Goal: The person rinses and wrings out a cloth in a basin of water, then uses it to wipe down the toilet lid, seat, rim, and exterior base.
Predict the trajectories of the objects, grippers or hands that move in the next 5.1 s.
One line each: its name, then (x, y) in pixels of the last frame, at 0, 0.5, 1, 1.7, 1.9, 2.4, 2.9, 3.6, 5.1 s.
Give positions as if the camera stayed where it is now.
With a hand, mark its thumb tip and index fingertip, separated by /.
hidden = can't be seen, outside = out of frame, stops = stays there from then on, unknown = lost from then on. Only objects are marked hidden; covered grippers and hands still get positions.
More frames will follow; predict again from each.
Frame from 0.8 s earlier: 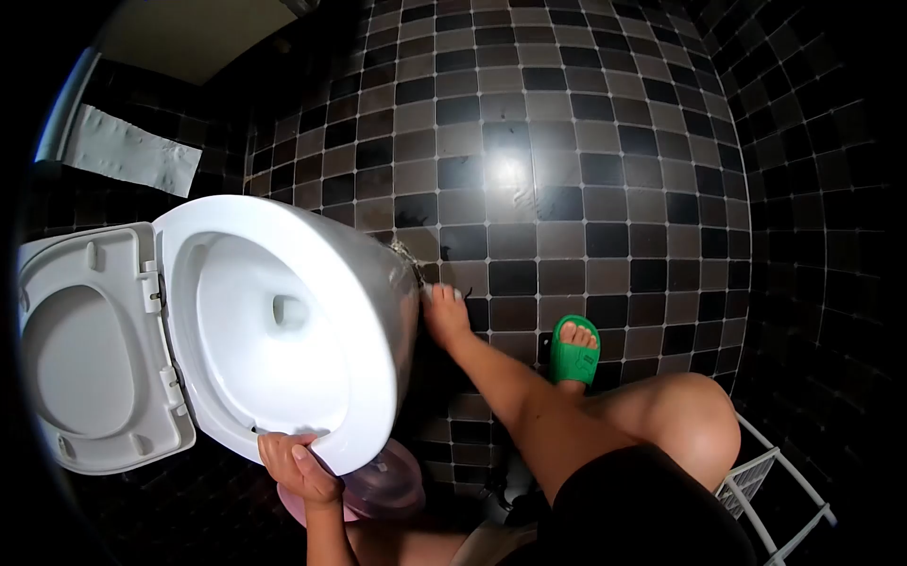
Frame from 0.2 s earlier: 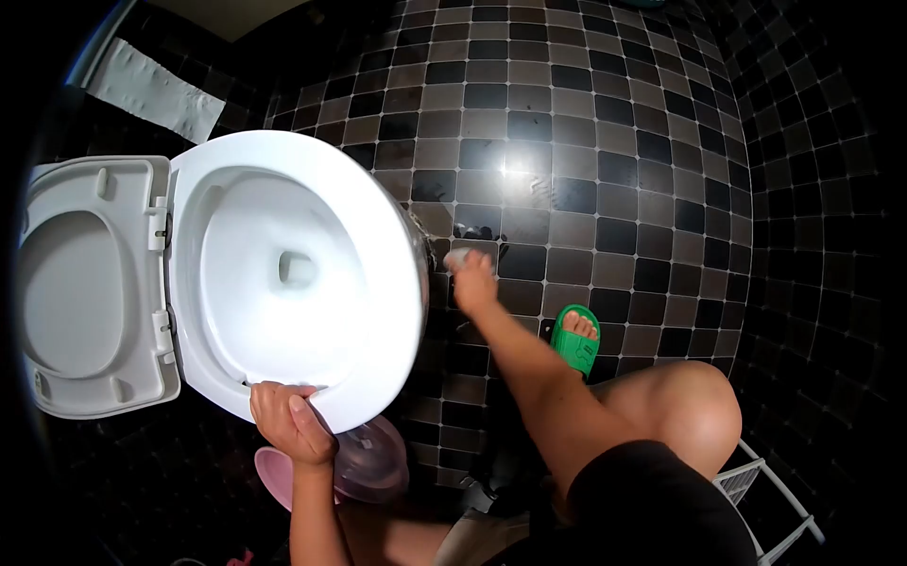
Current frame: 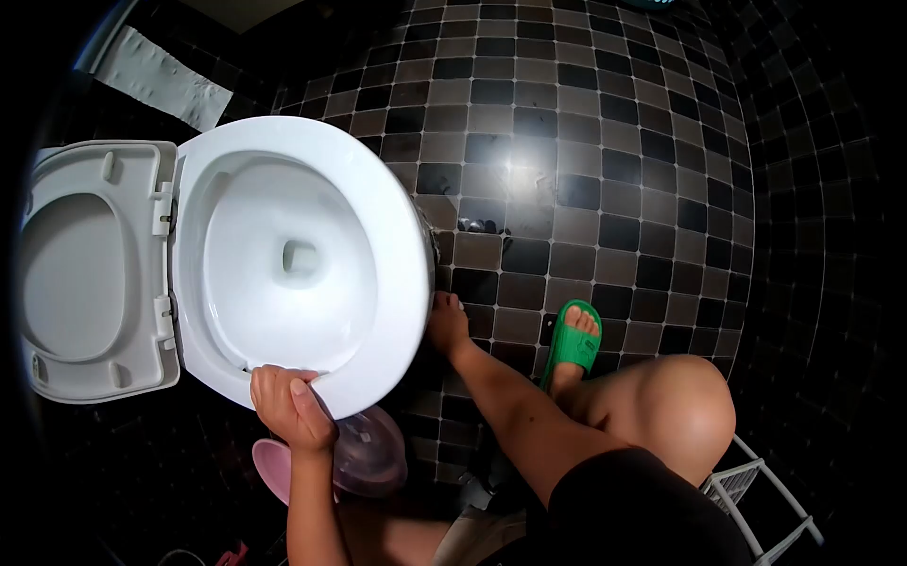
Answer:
light grey cloth: (458, 303) (459, 275) (455, 273) (469, 283) (474, 287) (423, 348) hidden hidden (441, 341)
left hand: (299, 376)/(307, 381) (298, 377)/(307, 380) (296, 382)/(305, 381) (369, 501)/(368, 485) (386, 510)/(384, 493) (409, 468)/(406, 450) (393, 407)/(381, 389) (403, 396)/(394, 382) (412, 384)/(405, 374)
right hand: (435, 312)/(429, 300) (435, 280)/(436, 269) (444, 289)/(444, 279) (427, 327)/(425, 317) (469, 308)/(463, 288) (427, 343)/(415, 320) (400, 318)/(402, 301) (408, 344)/(403, 329) (414, 366)/(405, 357)

